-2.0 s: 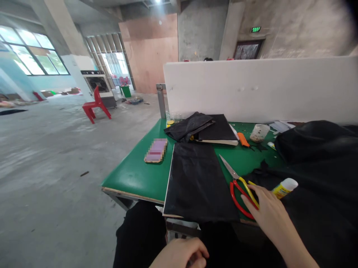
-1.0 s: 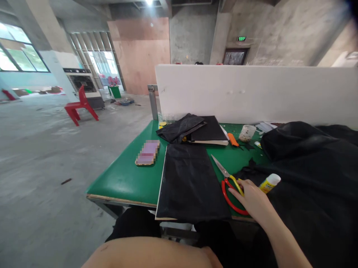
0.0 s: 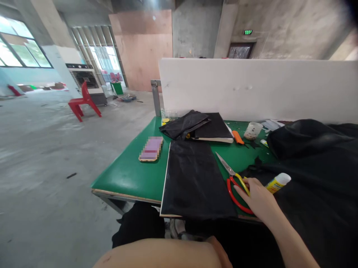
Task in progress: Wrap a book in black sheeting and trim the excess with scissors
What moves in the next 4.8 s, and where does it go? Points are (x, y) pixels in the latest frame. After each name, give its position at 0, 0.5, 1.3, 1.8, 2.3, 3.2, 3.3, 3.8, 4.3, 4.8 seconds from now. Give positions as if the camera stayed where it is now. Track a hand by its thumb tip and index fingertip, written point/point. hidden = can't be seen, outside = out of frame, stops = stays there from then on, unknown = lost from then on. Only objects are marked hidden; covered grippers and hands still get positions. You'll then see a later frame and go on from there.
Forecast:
scissors with red and yellow handles: (234, 177) (234, 177) (236, 179) (238, 177) (241, 176) (252, 198) (250, 196) (241, 183) stops
left hand: outside/(233, 267) outside outside unknown
right hand: (237, 185)/(242, 183) (237, 185)/(242, 182) (240, 186)/(246, 183) (239, 183)/(246, 183) (242, 185)/(249, 180) (254, 210)/(263, 200) (251, 206)/(261, 198) (242, 186)/(251, 182) (202, 218)/(198, 202) (204, 209)/(197, 206)

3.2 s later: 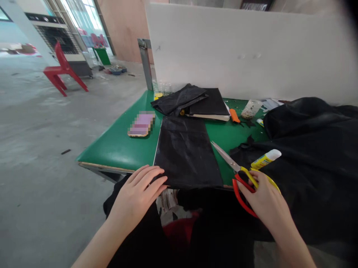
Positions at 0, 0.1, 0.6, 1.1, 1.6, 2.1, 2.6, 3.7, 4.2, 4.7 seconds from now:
scissors with red and yellow handles: (239, 171) (238, 169) (231, 158) (230, 157) (230, 157) (230, 157) (230, 157) (230, 157) (231, 157) (262, 163)
left hand: (162, 183)/(167, 178) (160, 184)/(167, 181) (152, 186)/(163, 181) (162, 180)/(171, 175) (161, 181)/(169, 175) (160, 181)/(168, 176) (162, 183)/(168, 178) (155, 189)/(170, 184) (185, 187)/(194, 181) (184, 188)/(193, 182)
right hand: (239, 181)/(249, 173) (237, 178)/(248, 171) (232, 160)/(241, 157) (187, 188)/(185, 174) (190, 180)/(183, 177) (187, 181)/(182, 179) (180, 182)/(178, 183) (238, 190)/(236, 185) (239, 171)/(243, 169) (263, 184)/(256, 174)

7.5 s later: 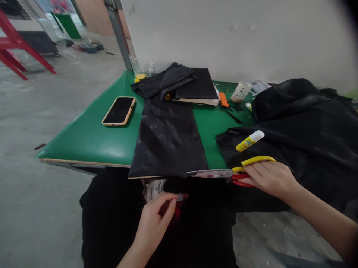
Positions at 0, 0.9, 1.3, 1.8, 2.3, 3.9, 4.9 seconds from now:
scissors with red and yellow handles: (232, 173) (229, 172) (224, 168) (219, 169) (218, 168) (217, 169) hidden
left hand: (174, 200)/(179, 199) (174, 200)/(179, 200) (174, 199)/(178, 200) (174, 199)/(178, 199) (174, 200)/(179, 199) (172, 200)/(177, 199) (242, 261)/(242, 231)
right hand: (238, 176)/(246, 168) (233, 175)/(242, 164) (228, 170)/(237, 158) (223, 170)/(232, 157) (223, 168)/(231, 156) (219, 171)/(230, 159) unknown

